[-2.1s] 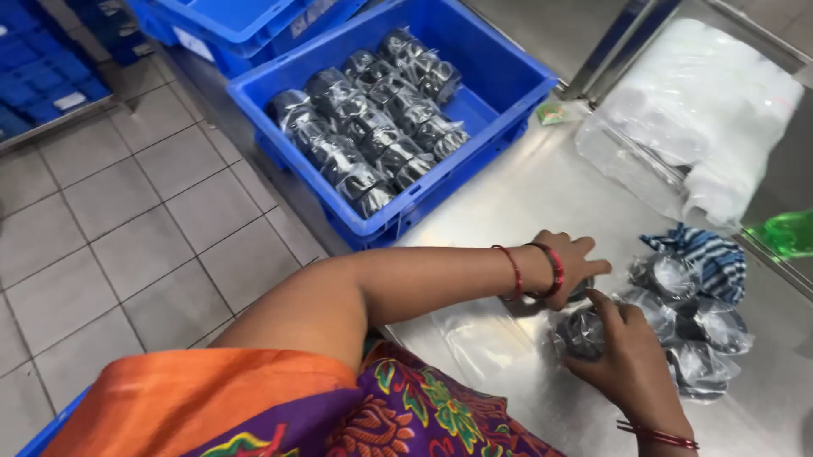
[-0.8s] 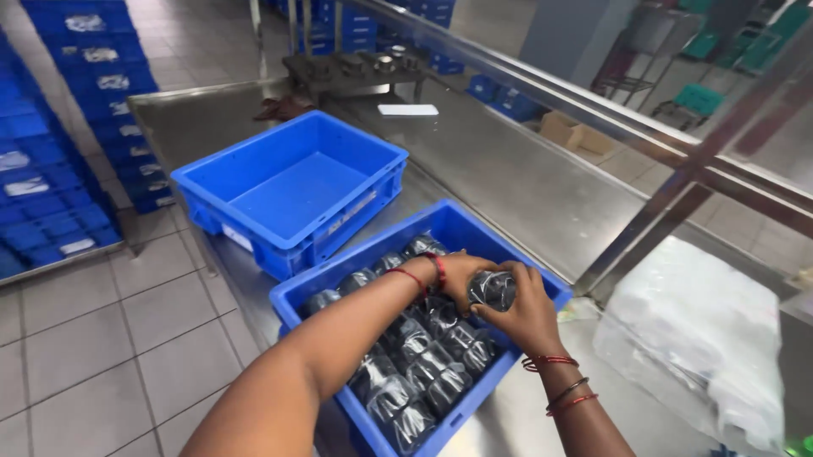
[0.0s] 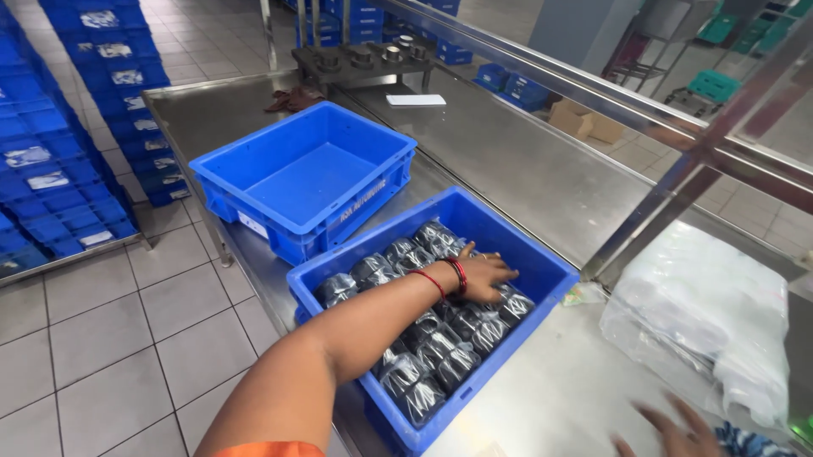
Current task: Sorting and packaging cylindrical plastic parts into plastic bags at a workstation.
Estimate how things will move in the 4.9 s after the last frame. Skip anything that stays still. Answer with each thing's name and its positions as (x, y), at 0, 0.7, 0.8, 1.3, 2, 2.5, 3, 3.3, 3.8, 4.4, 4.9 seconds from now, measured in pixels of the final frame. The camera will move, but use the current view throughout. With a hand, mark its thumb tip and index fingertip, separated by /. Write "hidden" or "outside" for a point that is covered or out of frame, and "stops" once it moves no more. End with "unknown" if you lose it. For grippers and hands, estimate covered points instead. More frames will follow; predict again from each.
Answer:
blue crate of bagged parts: (429, 311) (429, 311) (429, 311) (429, 311) (429, 311) (429, 311) (429, 311) (429, 311) (429, 311) (422, 302) (385, 257)
bagged black cylindrical part: (485, 328) (485, 328) (485, 328) (485, 328) (485, 328) (485, 328) (485, 328) (485, 328) (485, 328) (485, 328) (453, 290)
bagged black cylindrical part: (511, 305) (511, 305) (511, 305) (511, 305) (511, 305) (511, 305) (511, 305) (511, 305) (511, 305) (511, 305) (491, 275)
bagged black cylindrical part: hidden outside outside outside (516, 277) (517, 284) (517, 284) (517, 284) (517, 284) (517, 284) (504, 258)
bagged black cylindrical part: hidden outside outside outside outside (574, 305) (502, 254) (483, 230) (468, 229) (444, 227) (430, 208)
left hand: (496, 301)/(512, 276) outside outside outside (509, 282)/(511, 254) (481, 255)/(479, 257) (476, 241)/(478, 243) (471, 234)/(469, 233) (465, 236)/(467, 214) (369, 160)/(349, 144) (270, 192)/(260, 194)
right hand: (592, 408)/(608, 376) outside outside outside outside (544, 322)/(581, 278) (488, 269)/(513, 235) (468, 247)/(493, 213) (488, 239)/(487, 223) (441, 409)/(506, 357) unknown

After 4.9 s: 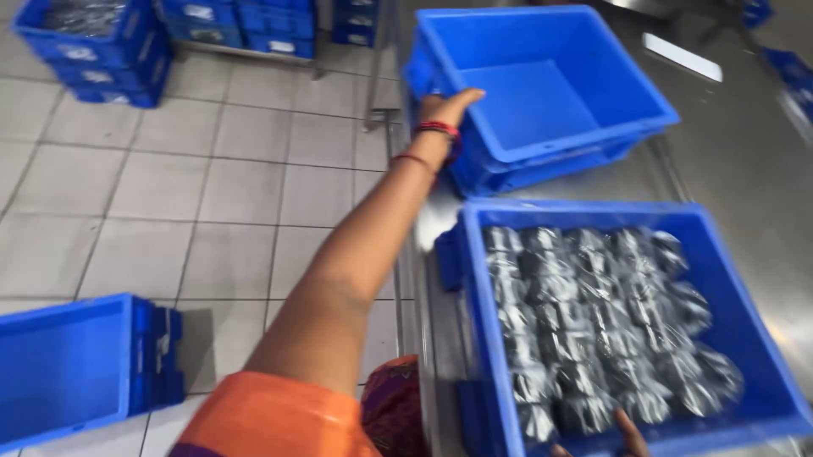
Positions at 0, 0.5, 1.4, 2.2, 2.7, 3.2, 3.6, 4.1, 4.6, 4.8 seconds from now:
blue crate of bagged parts: (624, 262) (605, 188) (582, 77) stops
empty blue crate: (536, 95) (533, 134) (523, 244) (633, 426) (600, 384) stops
bagged black cylindrical part: (655, 342) (637, 276) hidden hidden hidden hidden hidden hidden hidden hidden
bagged black cylindrical part: (695, 333) (688, 285) hidden hidden hidden hidden hidden hidden hidden hidden
bagged black cylindrical part: (720, 317) (719, 279) hidden hidden hidden hidden hidden hidden hidden hidden
bagged black cylindrical part: (680, 214) (668, 181) hidden hidden hidden hidden hidden hidden hidden hidden

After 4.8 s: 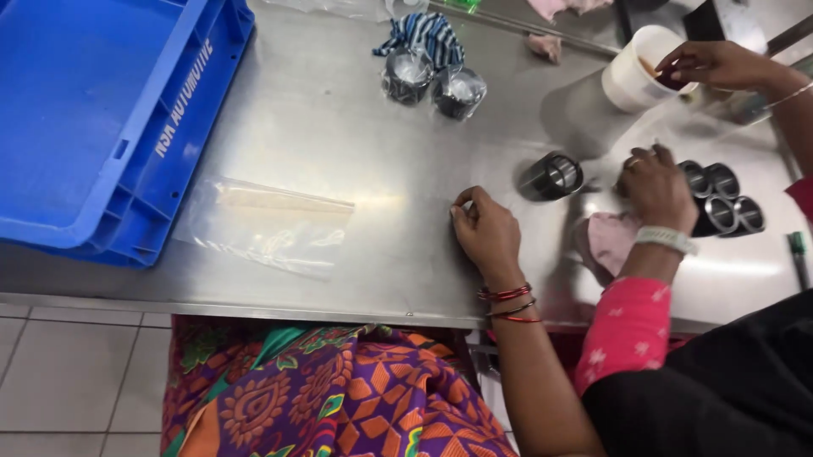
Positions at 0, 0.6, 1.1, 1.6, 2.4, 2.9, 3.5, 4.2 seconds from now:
bagged black cylindrical part: (459, 93) (459, 93) (459, 93) (459, 93) (459, 93) (439, 100) (381, 123) (354, 124)
black cylindrical part: (554, 176) (484, 191) (322, 237) (292, 238) (313, 219) (301, 94) stops
small clear plastic bag: (269, 226) (263, 233) (276, 235) (316, 234) (326, 224) (301, 94) stops
left hand: (391, 314)/(397, 301) (301, 262)/(304, 254) (296, 231)/(296, 228) (285, 187)/(281, 188) (291, 240)/(292, 186) (260, 288)/(261, 269) (275, 286)/(276, 278) (286, 279)/(290, 274)
right hand: (454, 210)/(462, 205) (479, 202)/(515, 173) (345, 238)/(358, 205) (302, 264)/(301, 216) (320, 231)/(324, 207) (387, 110)/(432, 51) (352, 152)/(372, 91) outside

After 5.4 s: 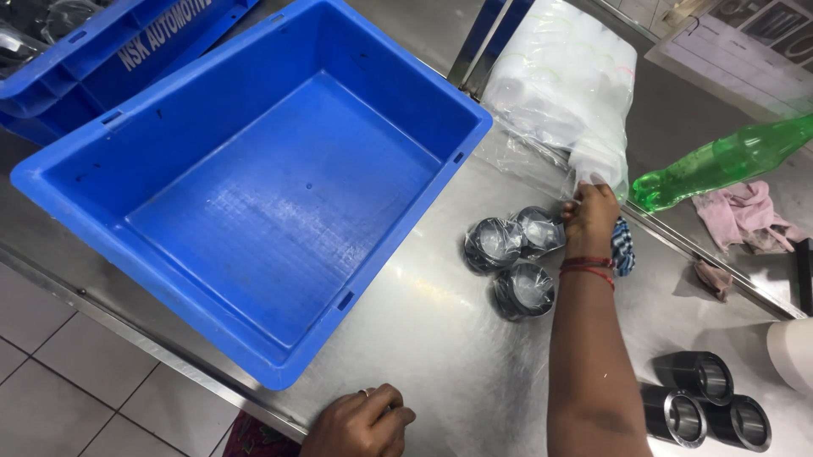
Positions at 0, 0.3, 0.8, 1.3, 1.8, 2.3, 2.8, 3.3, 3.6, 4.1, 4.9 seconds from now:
folded bundle of plastic bags: (597, 163) (597, 163) (608, 151) (611, 160) (585, 215) (575, 194) (560, 316) (424, 370) (430, 379) (434, 378) (429, 370)
green rubber band: hidden hidden hidden hidden (587, 218) (588, 263) (589, 347) (430, 383) (436, 406) (440, 408) (429, 404)
left hand: (395, 421)/(402, 420) (396, 424)/(402, 418) (397, 422)/(401, 417) (394, 425)/(396, 425) (397, 437)/(399, 428) (395, 444)/(396, 439) (461, 441)/(436, 319) (420, 345)/(439, 322) (432, 353)/(442, 335) (445, 355)/(444, 332) (442, 341)/(447, 320)
right hand: (583, 182)/(589, 175) (578, 159)/(588, 168) (616, 133)/(602, 146) (611, 168)/(602, 176) (596, 221)/(592, 225) (580, 188)/(602, 194) (602, 333)/(577, 293) (523, 406)/(524, 401) (478, 400)/(473, 392) (463, 409)/(462, 397) (464, 389)/(465, 387)

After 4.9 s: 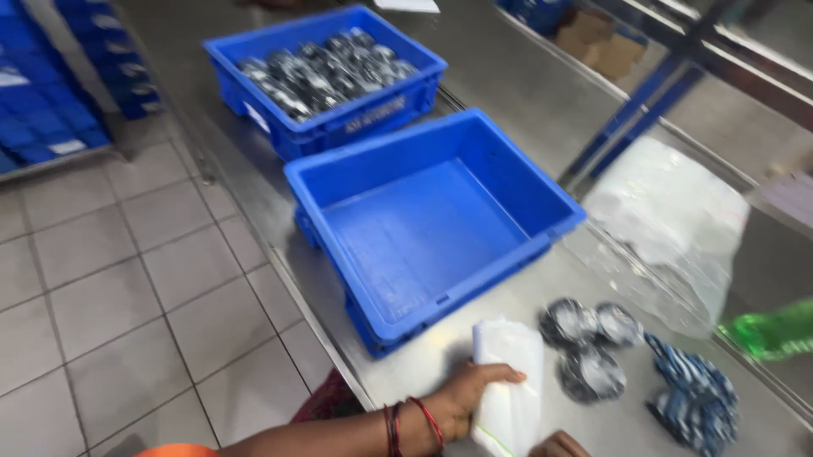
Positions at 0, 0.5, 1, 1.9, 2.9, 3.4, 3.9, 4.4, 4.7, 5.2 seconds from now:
folded bundle of plastic bags: (507, 385) (488, 386) (491, 394) (504, 419) (492, 445) (494, 435) (514, 448) (510, 447) (508, 446) (530, 438)
green rubber band: (495, 441) (539, 357) (583, 272) stops
left hand: (519, 378)/(525, 370) (497, 373)/(499, 375) (505, 390)/(503, 379) (522, 419)/(496, 363) (502, 443)/(488, 385) (490, 407)/(479, 381) (468, 405)/(485, 385) (491, 433)/(487, 389) (493, 427)/(488, 382) (496, 414)/(505, 394)
right hand: (529, 452)/(530, 450) (651, 415)/(654, 405) (624, 286)/(621, 275) (483, 444)/(522, 401) outside/(522, 432) outside/(542, 421) outside/(576, 437) outside/(575, 440) outside/(563, 446) outside/(607, 425)

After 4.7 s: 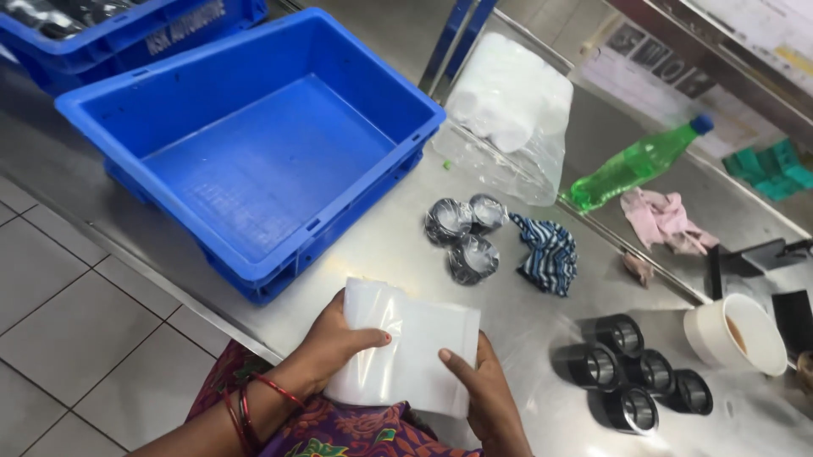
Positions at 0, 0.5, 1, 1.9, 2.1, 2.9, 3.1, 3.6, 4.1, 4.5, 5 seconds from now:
folded bundle of plastic bags: (404, 348) (420, 335) (370, 342) (369, 346) (370, 344) (414, 321) (410, 342) (393, 357) (389, 356) (385, 357) (385, 349)
flat stack of plastic bags: hidden hidden (511, 318) (499, 162) (494, 168) (472, 207) stops
left hand: (385, 337)/(376, 296) (383, 326)/(393, 303) (371, 324)/(404, 311) (369, 325)/(389, 308) (372, 322)/(387, 301) (413, 274)/(403, 276) (405, 296)/(392, 290) (393, 354)/(366, 280) (377, 351)/(372, 272) (374, 347)/(368, 282) (371, 341)/(366, 268)
right hand: (446, 352)/(453, 330) (476, 338)/(484, 302) (565, 329)/(574, 297) (518, 177)/(530, 167) (519, 175)/(530, 170) (372, 386)/(424, 309) (397, 374)/(421, 329) (416, 395)/(412, 346) (409, 369)/(394, 364) (414, 368)/(398, 358) (398, 374)/(398, 352)

